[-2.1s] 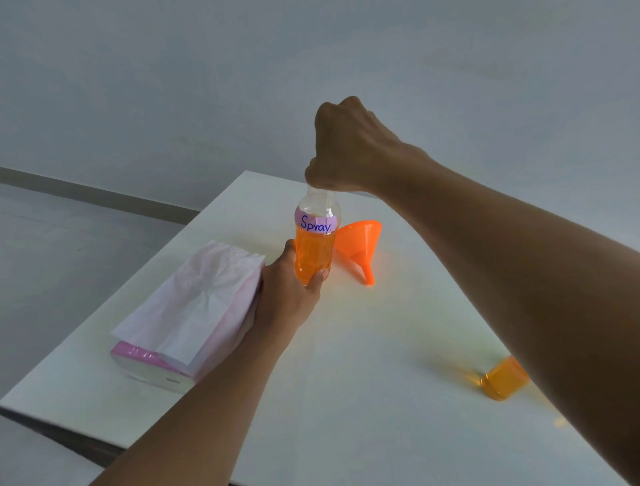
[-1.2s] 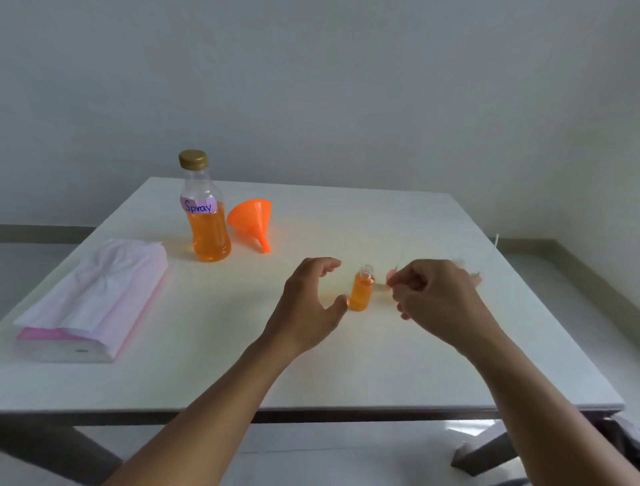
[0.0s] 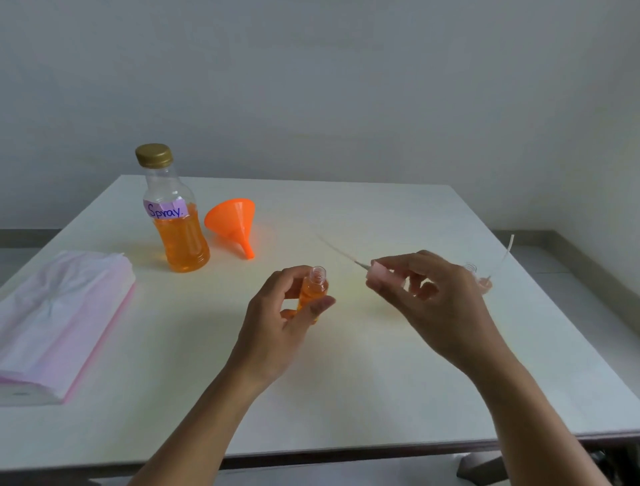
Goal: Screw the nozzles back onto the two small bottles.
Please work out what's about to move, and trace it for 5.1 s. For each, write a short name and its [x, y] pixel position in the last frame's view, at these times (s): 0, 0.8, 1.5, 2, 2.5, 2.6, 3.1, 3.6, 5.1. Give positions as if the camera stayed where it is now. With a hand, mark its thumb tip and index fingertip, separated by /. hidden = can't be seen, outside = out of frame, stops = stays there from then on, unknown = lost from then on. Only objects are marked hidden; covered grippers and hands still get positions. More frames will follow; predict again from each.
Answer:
small plain spray bottle: [312, 295] [323, 307] [333, 310] [335, 320] [340, 319] [338, 320] [340, 320] [343, 322] [346, 299]
pink spray nozzle with tube: [383, 275] [358, 285] [366, 286] [371, 310] [378, 304] [378, 301] [380, 302] [379, 309] [349, 275]
left hand: [329, 299]/[316, 270] [348, 319]/[341, 290] [349, 322]/[347, 296] [355, 334]/[350, 302] [361, 335]/[355, 301] [360, 335]/[354, 300] [363, 335]/[355, 302] [360, 334]/[358, 306] [477, 317]/[436, 282]
right hand: [372, 276]/[373, 271] [361, 296]/[344, 274] [364, 305]/[357, 268] [363, 297]/[378, 302] [366, 303]/[377, 300] [366, 324]/[368, 290] [365, 312]/[368, 298] [372, 310]/[369, 311] [480, 285]/[497, 277]

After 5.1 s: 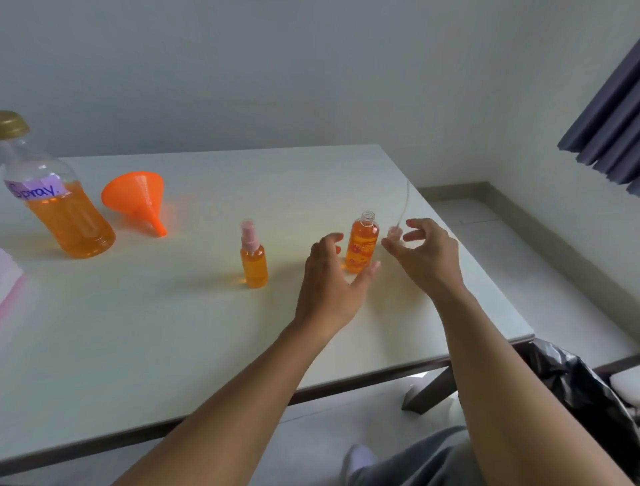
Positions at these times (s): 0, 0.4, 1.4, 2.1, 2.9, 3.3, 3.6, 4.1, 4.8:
small flower-patterned spray bottle: [361, 245] [345, 258] [288, 295] [297, 284] [295, 284] [294, 285] [291, 283] [287, 281] [295, 291]
pale spray nozzle with tube: [394, 235] [426, 214] [322, 258] [326, 252] [324, 255] [327, 255] [323, 249] [310, 246] [296, 242]
small clear nozzle cover: hidden hidden hidden hidden hidden hidden hidden [324, 237] [380, 229]
left hand: [379, 261]/[345, 234] [367, 265]/[349, 241] [313, 302]/[296, 266] [320, 294]/[309, 259] [320, 295]/[309, 258] [321, 294]/[312, 262] [320, 292]/[313, 269] [321, 294]/[304, 259] [324, 294]/[294, 230]
right hand: [387, 232]/[405, 224] [415, 214]/[421, 212] [321, 269]/[312, 251] [318, 266]/[327, 249] [322, 269]/[321, 240] [320, 272]/[317, 253] [313, 259]/[316, 257] [310, 247]/[314, 237] [369, 233]/[369, 235]

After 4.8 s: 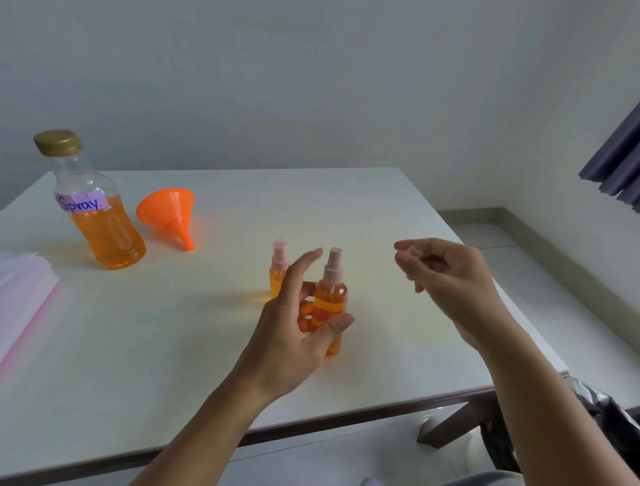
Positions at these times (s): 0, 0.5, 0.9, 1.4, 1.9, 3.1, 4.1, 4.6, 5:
small flower-patterned spray bottle: [328, 315] [325, 303] [334, 290] [339, 277] [331, 301] [231, 297] [87, 276] stops
pale spray nozzle with tube: [334, 267] [326, 263] [337, 257] [346, 251] [349, 270] [227, 246] [66, 239] stops
small clear nozzle cover: [410, 255] [401, 262] [419, 247] [425, 251] [381, 246] [227, 232] [59, 229] stops
small clear nozzle cover: [279, 248] [279, 248] [279, 248] [279, 248] [279, 248] [279, 248] [281, 248] [275, 242] [296, 240]
left hand: [355, 319]/[328, 254] [349, 291]/[335, 248] [357, 272]/[344, 232] [349, 255]/[350, 238] [360, 309]/[340, 269] [244, 282]/[225, 244] [113, 258]/[46, 228] [217, 279]/[214, 258] [285, 298]/[277, 263]
right hand: [399, 259]/[398, 260] [386, 264]/[387, 259] [402, 252]/[407, 244] [406, 259]/[414, 251] [374, 256]/[378, 236] [334, 250]/[333, 224] [269, 293]/[282, 258] [261, 297]/[272, 272] [282, 262]/[292, 257]

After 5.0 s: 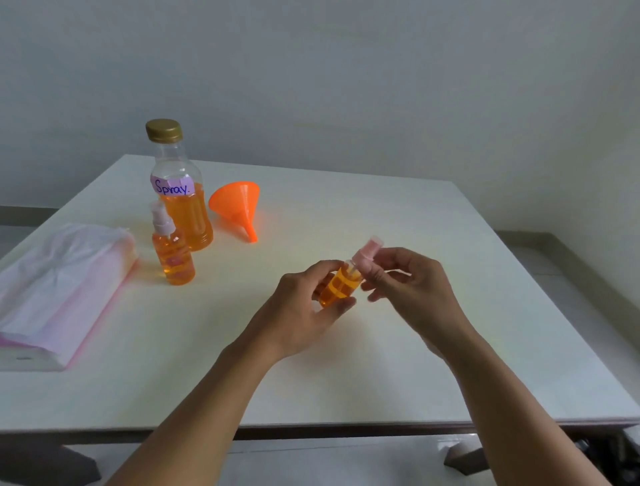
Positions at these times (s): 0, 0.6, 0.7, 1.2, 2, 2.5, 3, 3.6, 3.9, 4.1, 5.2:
small plain spray bottle: [340, 285] [365, 301] [365, 300] [356, 306] [358, 297] [352, 281] [351, 277] [360, 292] [355, 287] [347, 286] [154, 294]
pink spray nozzle with tube: [365, 255] [385, 286] [385, 287] [369, 267] [372, 269] [364, 255] [372, 263] [383, 274] [375, 271] [369, 269] [140, 264]
small clear nozzle cover: [374, 245] [404, 253] [411, 255] [435, 262] [441, 261] [473, 254] [466, 256] [394, 264] [386, 261] [381, 259] [136, 256]
left hand: [356, 300]/[348, 264] [379, 310]/[382, 279] [378, 310]/[384, 278] [373, 289]/[374, 256] [381, 289]/[384, 257] [367, 268]/[376, 234] [372, 261]/[370, 240] [382, 305]/[363, 278] [376, 301]/[359, 276] [367, 294]/[355, 263] [175, 282]/[136, 252]
right hand: [362, 265]/[365, 261] [388, 276]/[385, 289] [392, 275]/[386, 288] [427, 265]/[426, 248] [433, 263]/[432, 248] [464, 256]/[464, 242] [453, 257]/[454, 242] [396, 271]/[390, 249] [396, 263]/[385, 243] [394, 267]/[382, 240] [318, 351]/[298, 346]

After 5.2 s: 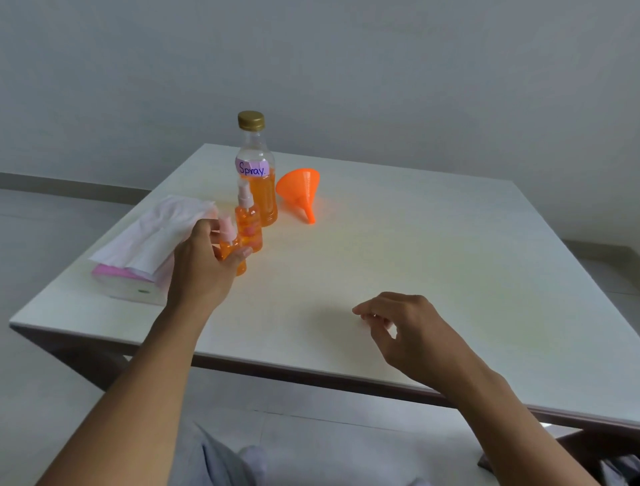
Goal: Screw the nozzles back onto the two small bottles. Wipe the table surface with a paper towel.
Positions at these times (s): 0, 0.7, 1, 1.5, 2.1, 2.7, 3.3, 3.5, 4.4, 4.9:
white paper towel: [152, 235] [171, 229] [172, 234] [285, 331] [416, 288] [430, 278] [404, 272] [459, 283] [462, 265] [495, 267]
left hand: [252, 246]/[224, 219] [155, 251]/[147, 245] [147, 239]/[141, 237] [295, 316]/[309, 315] [368, 256]/[377, 245] [369, 277]/[365, 247] [366, 282]/[350, 245] stops
right hand: [368, 318]/[351, 312] [345, 329]/[328, 306] [342, 328]/[325, 303] [324, 349]/[324, 264] [445, 270]/[435, 285] [419, 293]/[423, 254] [416, 283]/[405, 256] [473, 297]/[461, 269] [494, 287]/[481, 253] [379, 274]/[370, 239]

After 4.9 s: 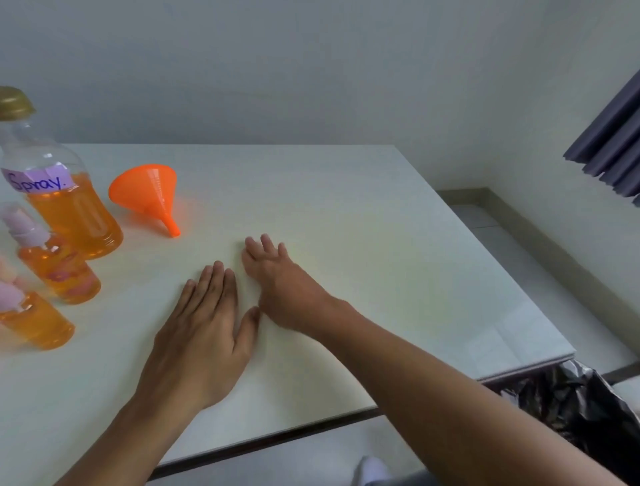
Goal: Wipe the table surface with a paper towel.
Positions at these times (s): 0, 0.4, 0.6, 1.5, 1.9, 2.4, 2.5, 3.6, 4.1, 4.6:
white paper towel: [393, 236] [416, 233] [412, 232] [399, 228] [393, 226] hidden hidden [429, 239] [336, 270] [318, 212]
left hand: [251, 306]/[228, 261] [250, 303]/[226, 259] [246, 300]/[227, 260] [204, 296]/[189, 260] stops
right hand: [272, 281]/[255, 240] [423, 250]/[417, 230] [308, 267]/[299, 227] [289, 305]/[239, 266] [408, 246]/[392, 228] [264, 293]/[224, 252] [305, 304]/[260, 262] [444, 266]/[431, 245] [388, 291]/[350, 251] [323, 231]/[319, 204]

